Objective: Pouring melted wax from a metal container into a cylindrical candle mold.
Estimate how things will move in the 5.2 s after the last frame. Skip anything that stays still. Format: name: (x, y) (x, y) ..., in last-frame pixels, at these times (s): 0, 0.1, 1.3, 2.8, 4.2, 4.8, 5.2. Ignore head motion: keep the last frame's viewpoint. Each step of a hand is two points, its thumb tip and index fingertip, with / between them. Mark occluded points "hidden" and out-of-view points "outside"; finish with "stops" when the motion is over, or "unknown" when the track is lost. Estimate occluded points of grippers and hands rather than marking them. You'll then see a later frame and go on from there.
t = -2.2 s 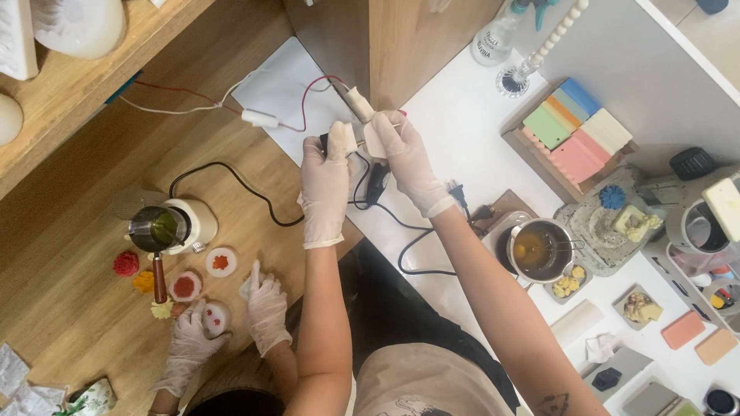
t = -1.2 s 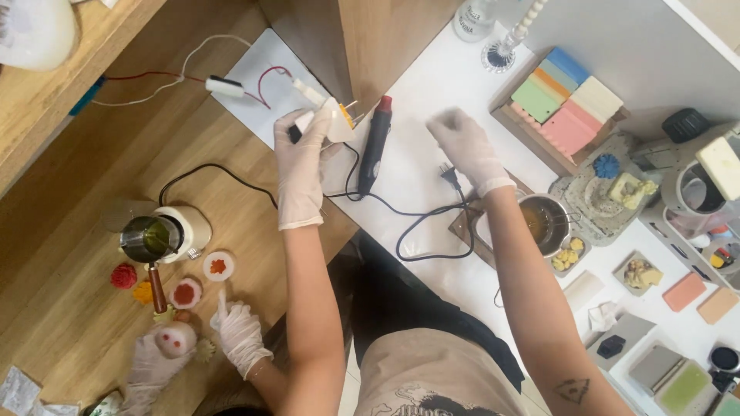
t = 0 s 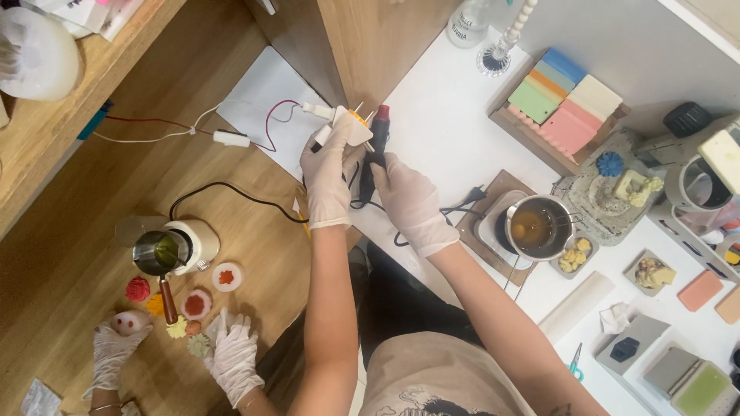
white plug adapter: (351, 127) (354, 126) (312, 71) (243, 25) (230, 4) stops
left hand: (342, 118)/(335, 123) (353, 125)/(331, 124) (312, 70)/(301, 75) (193, 35)/(206, 8) (392, 183)/(372, 169) (359, 230)/(352, 220) (247, 200)/(238, 197)
right hand: (374, 168)/(383, 165) (372, 168)/(383, 165) (368, 150)/(383, 107) (402, 181)/(402, 168) (628, 259)/(619, 236) (650, 318)/(633, 295) (626, 291)/(619, 275)

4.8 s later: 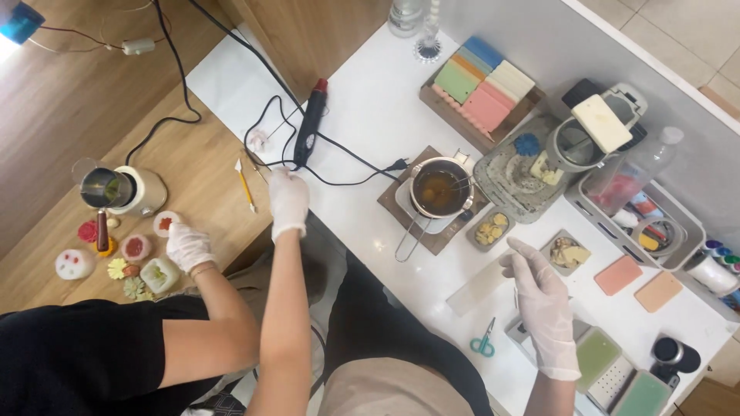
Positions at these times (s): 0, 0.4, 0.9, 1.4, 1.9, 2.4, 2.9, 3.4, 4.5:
left hand: (291, 177)/(288, 169) (220, 159)/(213, 156) (203, 175)/(187, 162) (188, 187)/(186, 169) (183, 190)/(184, 172) (181, 194)/(183, 175) (206, 174)/(189, 161) (356, 216)/(349, 218) (389, 191)/(393, 179)
right hand: (516, 261)/(511, 244) (516, 248)/(517, 237) (540, 244)/(542, 240) (548, 247)/(550, 242) (550, 246)/(553, 239) (551, 244)/(554, 237) (519, 220)/(527, 211) (503, 259)/(504, 244) (457, 237)/(459, 234)

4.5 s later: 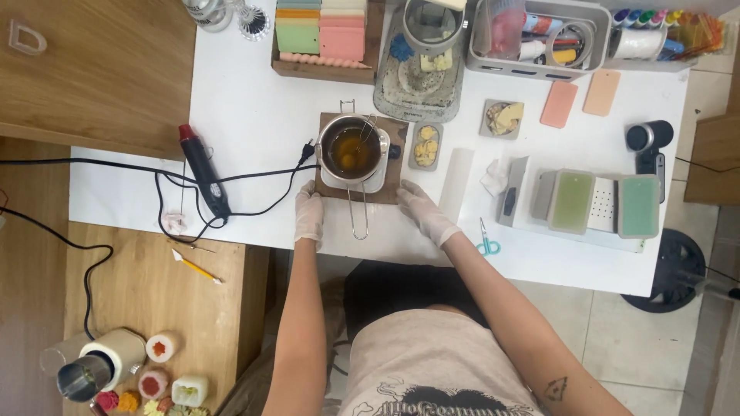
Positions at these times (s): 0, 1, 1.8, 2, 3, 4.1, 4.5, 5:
long translucent cylindrical candle mold: (454, 187) (454, 187) (454, 187) (461, 199) (322, 197) (282, 198) (258, 204) (284, 188)
left hand: (316, 195)/(314, 180) (300, 192)/(294, 191) (218, 180)/(206, 165) (228, 199)/(216, 192) (293, 167)/(314, 160) (247, 181)/(264, 169) (233, 192)/(244, 172) (307, 188)/(271, 167)
right hand: (401, 190)/(403, 182) (446, 196)/(471, 184) (448, 200)/(479, 184) (459, 203)/(480, 189) (436, 195)/(429, 178) (416, 189)/(414, 175) (371, 127)/(385, 111) (367, 141)/(366, 135)

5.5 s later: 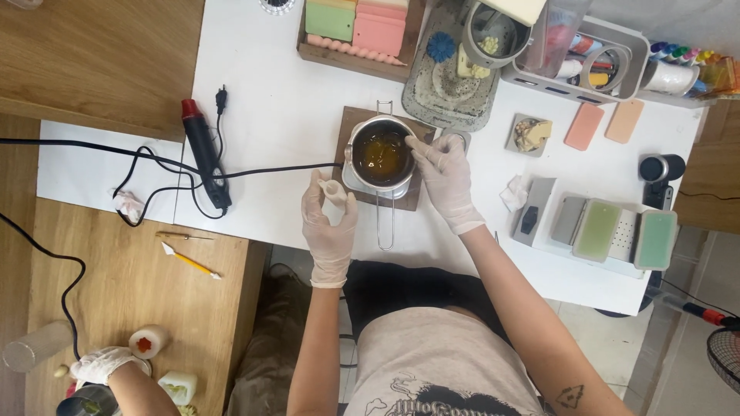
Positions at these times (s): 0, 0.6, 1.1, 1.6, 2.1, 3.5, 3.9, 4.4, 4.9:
long translucent cylindrical candle mold: (334, 195) (351, 206) (358, 202) (361, 204) (361, 199) (362, 193) (362, 192) (363, 194) (364, 200)
small metal spoon: (399, 143) (398, 148) (404, 156) (417, 157) (413, 160) (392, 172) (390, 175) (395, 171) (407, 149)
left hand: (351, 199)/(316, 173) (372, 207)/(341, 183) (376, 208)/(349, 181) (379, 210)/(351, 182) (380, 207)/(354, 180) (384, 199)/(357, 173) (383, 198)/(356, 172) (384, 199)/(358, 173) (383, 203)/(359, 182)
right hand: (415, 155)/(411, 138) (416, 145)/(412, 136) (435, 142)/(424, 140) (455, 144)/(441, 143) (459, 145)/(444, 144) (433, 168)/(422, 162) (425, 181)/(417, 173) (438, 168)/(429, 164) (432, 148)/(427, 139)

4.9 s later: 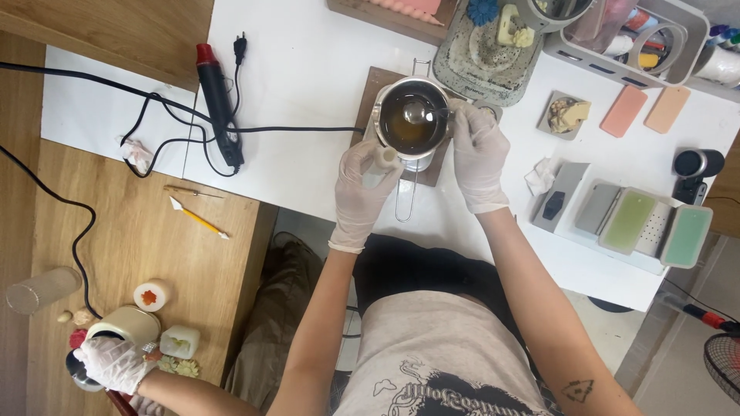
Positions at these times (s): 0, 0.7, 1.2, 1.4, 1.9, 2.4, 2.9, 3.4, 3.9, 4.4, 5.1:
long translucent cylindrical candle mold: (380, 164) (358, 191) (379, 165) (381, 159) stops
small metal spoon: (432, 112) (431, 117) (428, 121) (432, 120) (438, 115) (423, 133) (420, 138) (437, 127) (433, 119) (440, 122) (432, 133)
left hand: (401, 169)/(377, 144) (374, 196)/(356, 164) (395, 171)/(375, 143) (399, 165)/(378, 140) (405, 161)/(381, 136) (405, 161)/(382, 137) (405, 163)/(383, 139) (406, 162)/(383, 138) (406, 162)/(385, 138) (407, 164)/(385, 140) (405, 164)/(386, 146)
right hand: (460, 113)/(456, 102) (455, 116)/(450, 108) (465, 110)/(452, 110) (472, 108)/(459, 109) (491, 102)/(475, 99) (468, 128)/(456, 123) (453, 146)/(449, 140) (485, 123)/(475, 117) (457, 121)/(452, 113) (478, 114)/(465, 113) (480, 122)/(466, 119)

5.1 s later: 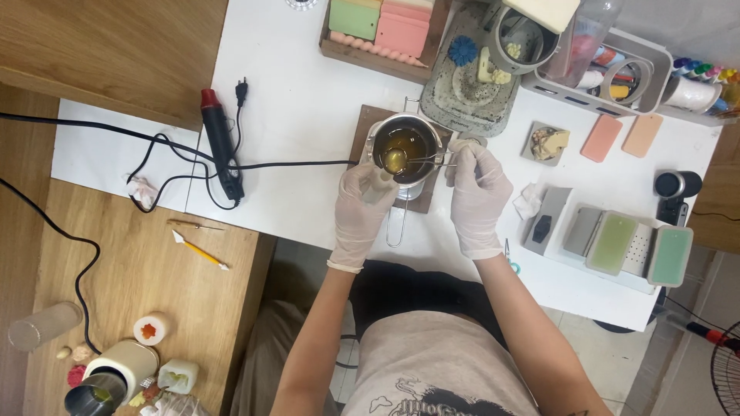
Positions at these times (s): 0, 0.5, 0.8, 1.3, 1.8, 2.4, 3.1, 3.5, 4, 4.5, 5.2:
long translucent cylindrical candle mold: (379, 184) (378, 187) (377, 187) (376, 182) (379, 186) (342, 170) (378, 180) stops
small metal spoon: (420, 161) (413, 172) (410, 171) (424, 149) (422, 141) (420, 143) (420, 153) (428, 150) (425, 145) (414, 156) (403, 164)
left hand: (397, 189)/(378, 173) (398, 190)/(377, 173) (397, 190)/(379, 178) (393, 187)/(369, 165) (395, 192)/(373, 171) (359, 174)/(332, 160) (395, 184)/(374, 167) stops
right hand: (464, 150)/(451, 147) (446, 175)/(443, 168) (443, 180)/(438, 172) (472, 144)/(460, 140) (444, 142)/(438, 135) (442, 143)/(442, 136) (448, 141)/(439, 140) (465, 136)/(454, 137) (470, 132)/(458, 128) (452, 146)/(445, 141) (426, 173)/(421, 163)

